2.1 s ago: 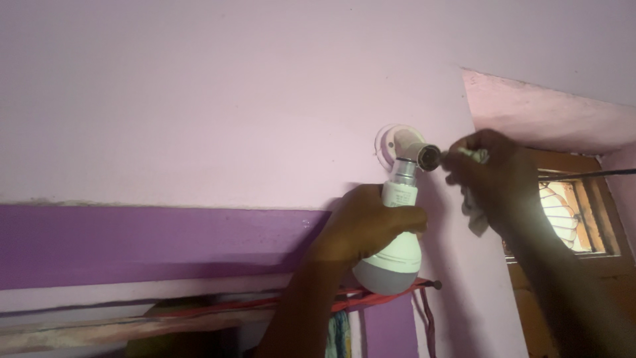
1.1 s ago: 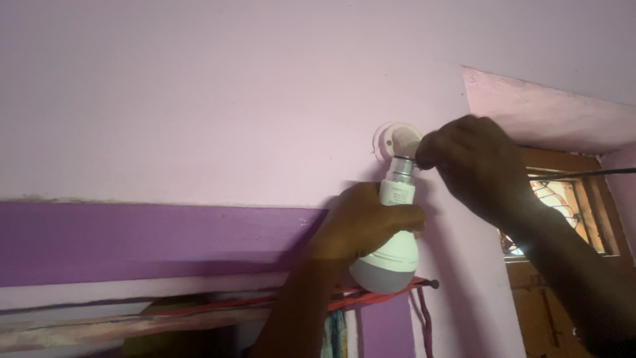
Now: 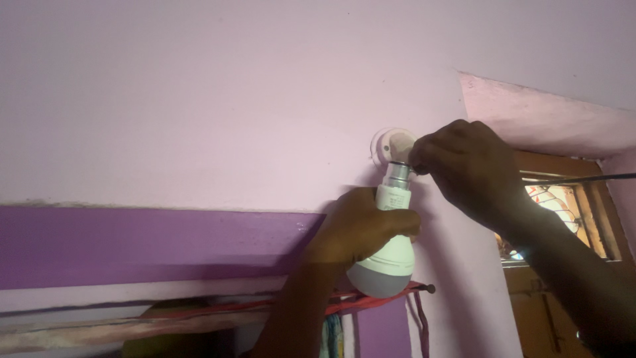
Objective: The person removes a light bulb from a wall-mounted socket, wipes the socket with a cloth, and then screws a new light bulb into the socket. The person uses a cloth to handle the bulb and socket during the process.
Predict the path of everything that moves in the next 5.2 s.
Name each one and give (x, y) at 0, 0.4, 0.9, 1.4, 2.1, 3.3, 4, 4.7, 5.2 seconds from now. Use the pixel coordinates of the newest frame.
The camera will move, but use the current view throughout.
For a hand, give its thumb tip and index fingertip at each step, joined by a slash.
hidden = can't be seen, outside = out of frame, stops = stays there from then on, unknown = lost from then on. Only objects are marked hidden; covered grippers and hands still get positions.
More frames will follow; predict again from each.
white LED light bulb: (387, 249) (387, 249) (389, 227) (384, 201) (370, 191) (318, 178) (319, 183) stops
small pale cloth: (455, 157) (447, 157) (479, 203) (476, 198) (486, 191) (472, 189) (464, 170) (462, 169) (468, 174)
left hand: (413, 227)/(405, 230) (412, 227)/(403, 233) (415, 205)/(410, 213) (412, 183)/(407, 187) (407, 176)/(373, 172) (349, 173)/(346, 169) (353, 181)/(348, 171) (357, 176)/(353, 166) (360, 176)/(356, 171)
right hand: (426, 157)/(422, 164) (426, 152)/(436, 145) (445, 164)/(448, 173) (451, 165)/(451, 166) (457, 163)/(458, 162) (450, 169)/(460, 164) (444, 165)/(455, 162) (443, 164)/(456, 162) (449, 165)/(457, 157)

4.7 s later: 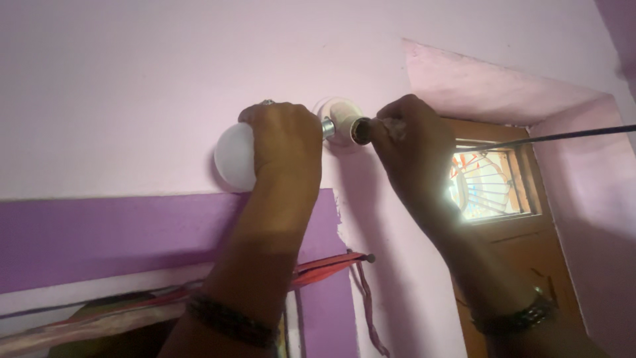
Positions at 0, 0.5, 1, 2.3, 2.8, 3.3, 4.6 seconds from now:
small pale cloth: (394, 129) (399, 134) (398, 134) hidden hidden (375, 140) (398, 142)
right hand: (375, 125)/(387, 122) (380, 125)/(387, 117) (380, 125)/(396, 116) (364, 118)/(368, 120) (362, 129)/(362, 135) (358, 134)/(370, 123) (376, 126)/(388, 129)

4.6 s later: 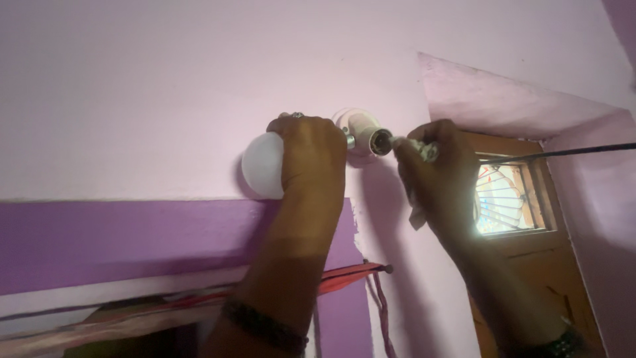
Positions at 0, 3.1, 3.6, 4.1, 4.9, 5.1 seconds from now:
white LED light bulb: hidden hidden (275, 166) (328, 153) (401, 243) (406, 245)
small pale cloth: (421, 159) (413, 155) (430, 192) (415, 217) hidden hidden
right hand: (400, 143)/(411, 146) (387, 142)/(400, 141) (414, 157)/(415, 155) (425, 177)/(416, 166) (432, 249)/(432, 213) (384, 301)/(424, 222)

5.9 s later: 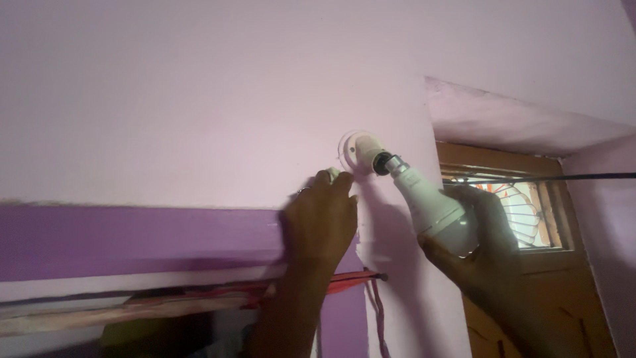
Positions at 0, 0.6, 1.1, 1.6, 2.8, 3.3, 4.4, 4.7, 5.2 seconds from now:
white LED light bulb: (435, 211) (426, 199) (428, 196) (425, 182) (409, 169) (408, 175) (410, 174) (407, 170) (407, 169)
small pale cloth: (333, 173) (332, 173) (401, 227) (412, 222) (407, 215) (406, 224) (409, 221) (404, 218) (404, 219)
left hand: (351, 200)/(345, 184) (356, 197)/(345, 186) (396, 169)/(404, 198) (387, 167)/(414, 183) (385, 173)/(408, 182) (387, 178)/(416, 190) (387, 176)/(411, 190) (383, 174)/(406, 192) (381, 172)/(406, 189)
right hand: (425, 240)/(451, 194) (421, 232)/(428, 180) (429, 234)/(438, 175) (430, 217)/(427, 162) (402, 203)/(410, 139) (410, 207)/(408, 152) (410, 205)/(406, 149) (401, 200)/(413, 142) (406, 199)/(414, 143)

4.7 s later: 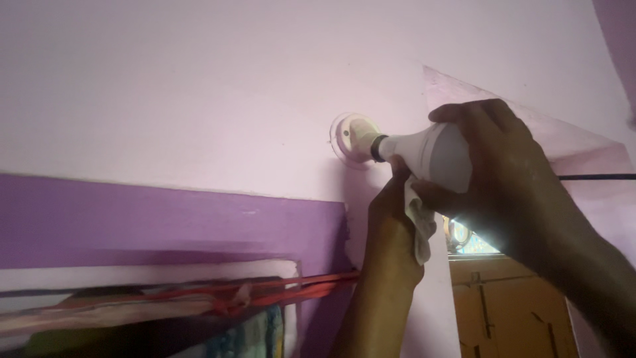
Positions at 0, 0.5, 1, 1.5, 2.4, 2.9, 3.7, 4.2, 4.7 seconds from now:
white LED light bulb: (429, 155) (429, 154) (431, 158) (433, 159) (447, 161) (449, 162) (444, 165) (440, 162) (435, 159)
small pale cloth: (419, 219) (419, 219) (425, 223) (427, 229) (447, 227) (446, 238) (456, 257) (452, 243) (452, 241)
left hand: (395, 161)/(423, 185) (393, 158)/(424, 182) (398, 162)/(429, 172) (395, 176)/(426, 174) (418, 175)/(440, 178) (410, 179)/(438, 177) (415, 189)/(450, 203) (410, 170)/(447, 186) (399, 161)/(443, 164)
right hand: (420, 194)/(441, 117) (425, 193)/(441, 120) (425, 196)/(438, 119) (422, 207)/(441, 121) (451, 209)/(439, 138) (453, 218)/(435, 142) (446, 216)/(448, 142) (445, 216)/(433, 136) (432, 198)/(425, 130)

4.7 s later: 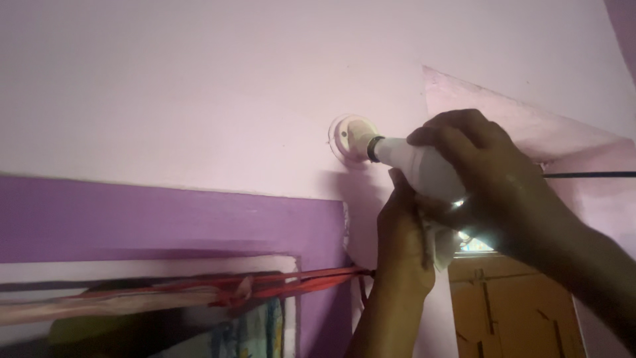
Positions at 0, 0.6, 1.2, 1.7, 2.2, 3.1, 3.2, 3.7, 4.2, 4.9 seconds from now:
white LED light bulb: (425, 166) (426, 163) (428, 160) (429, 163) (426, 163) (423, 167) (426, 168) (431, 175) (447, 180) (451, 187)
small pale cloth: (442, 243) (441, 232) (432, 231) (435, 234) (438, 231) (433, 234) (434, 235) (442, 249) (458, 259) (454, 261)
left hand: (393, 168)/(434, 170) (404, 170)/(434, 166) (391, 157)/(432, 155) (392, 158)/(433, 159) (394, 164)/(435, 158) (393, 162)/(433, 150) (391, 162)/(433, 149) (390, 165)/(438, 156) (404, 166)/(451, 167) (414, 182)/(444, 178)
right hand: (421, 203)/(414, 140) (439, 207)/(420, 144) (418, 194)/(433, 128) (416, 198)/(426, 129) (428, 202)/(419, 141) (434, 212)/(415, 152) (431, 208)/(418, 157) (427, 212)/(423, 154) (445, 221)/(454, 163) (445, 225)/(467, 165)

